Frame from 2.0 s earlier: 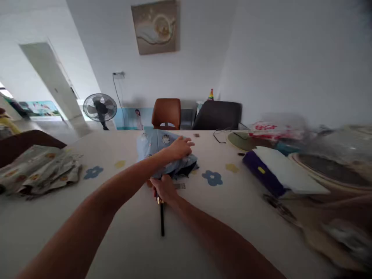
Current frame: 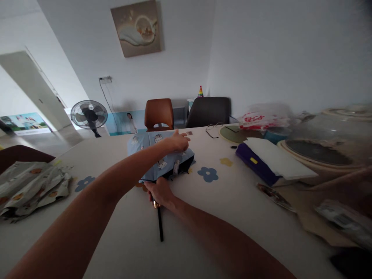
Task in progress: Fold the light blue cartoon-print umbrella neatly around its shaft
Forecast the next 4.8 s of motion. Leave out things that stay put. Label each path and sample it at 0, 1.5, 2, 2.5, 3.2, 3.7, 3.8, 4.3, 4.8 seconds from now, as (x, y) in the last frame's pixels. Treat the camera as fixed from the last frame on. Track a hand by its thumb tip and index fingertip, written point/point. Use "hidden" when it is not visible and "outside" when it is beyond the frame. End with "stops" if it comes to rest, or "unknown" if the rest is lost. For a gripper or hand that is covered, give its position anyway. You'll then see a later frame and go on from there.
light blue cartoon-print umbrella: (160, 157) (158, 159) (157, 156) (152, 158) (149, 162) (151, 164) (151, 164) (147, 162) (146, 164)
left hand: (180, 150)/(185, 152) (176, 129)/(177, 133) (130, 130)/(138, 135) (110, 138)/(119, 139) (114, 138)/(123, 139) (126, 145)/(133, 140) (127, 145)/(133, 141) (151, 180)/(156, 183) (138, 160)/(141, 161)

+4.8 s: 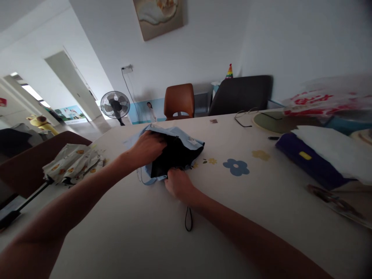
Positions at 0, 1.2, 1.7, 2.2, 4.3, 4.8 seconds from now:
light blue cartoon-print umbrella: (168, 152) (169, 151) (167, 152) (162, 154) (143, 152) (154, 153)
left hand: (161, 148)/(163, 149) (159, 171)/(157, 173) (162, 174)/(166, 163) (159, 173)/(165, 163) (131, 152)/(110, 129) (142, 160)/(136, 151)

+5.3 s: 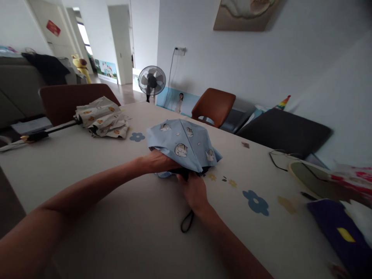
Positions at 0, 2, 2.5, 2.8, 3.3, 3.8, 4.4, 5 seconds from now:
light blue cartoon-print umbrella: (184, 149) (186, 147) (184, 152) (183, 153) (203, 153) (204, 153) (209, 157) (206, 155)
right hand: (180, 174)/(184, 174) (177, 178)/(181, 174) (179, 179)/(178, 187) (178, 174)/(182, 190) (186, 171)/(187, 178) (188, 168)/(188, 175) (187, 169)/(191, 175) (186, 171)/(188, 175)

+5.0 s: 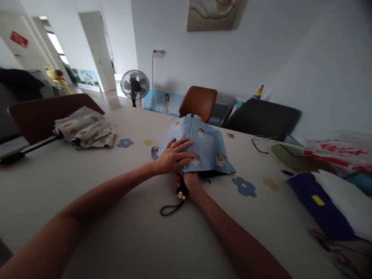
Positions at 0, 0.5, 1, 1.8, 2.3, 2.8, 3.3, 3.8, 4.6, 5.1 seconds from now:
light blue cartoon-print umbrella: (192, 150) (190, 149) (185, 151) (178, 148) (176, 149) (177, 149) (179, 148) (182, 151) (185, 150) (186, 150)
left hand: (188, 160)/(195, 156) (186, 156)/(192, 154) (181, 155)/(188, 147) (157, 124)/(158, 130) unknown
right hand: (176, 169)/(179, 173) (177, 175)/(179, 176) (173, 168)/(176, 175) (174, 172)/(179, 182) (174, 172)/(179, 182) (174, 172)/(178, 182) (174, 174)/(177, 182) (173, 177)/(175, 182) stops

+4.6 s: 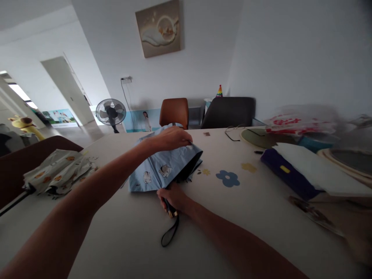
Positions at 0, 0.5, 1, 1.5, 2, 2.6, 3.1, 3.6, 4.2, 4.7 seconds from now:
light blue cartoon-print umbrella: (163, 164) (160, 164) (161, 163) (159, 165) (159, 166) (157, 165) (155, 163) (158, 162) (154, 163) (153, 164)
left hand: (189, 143)/(191, 145) (160, 139)/(163, 140) (125, 153)/(130, 157) (129, 178)/(137, 181) (129, 177)/(136, 183) (160, 179)/(163, 177) (159, 182)/(164, 179) (154, 169)/(158, 157) (128, 144)/(130, 142) (129, 140)/(131, 147)

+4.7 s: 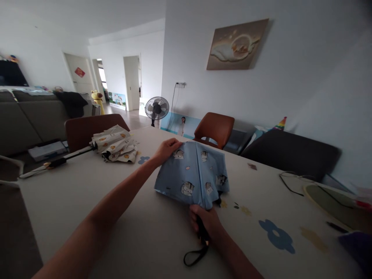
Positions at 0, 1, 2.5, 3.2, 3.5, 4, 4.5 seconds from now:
light blue cartoon-print umbrella: (196, 175) (201, 176) (203, 178) (199, 180) (198, 180) (197, 178) (208, 180)
left hand: (182, 143)/(179, 148) (188, 153)/(186, 142) (230, 154)/(227, 157) (222, 164)/(227, 162) (222, 181)/(225, 175) (227, 192)/(229, 191) (259, 175)/(246, 174)

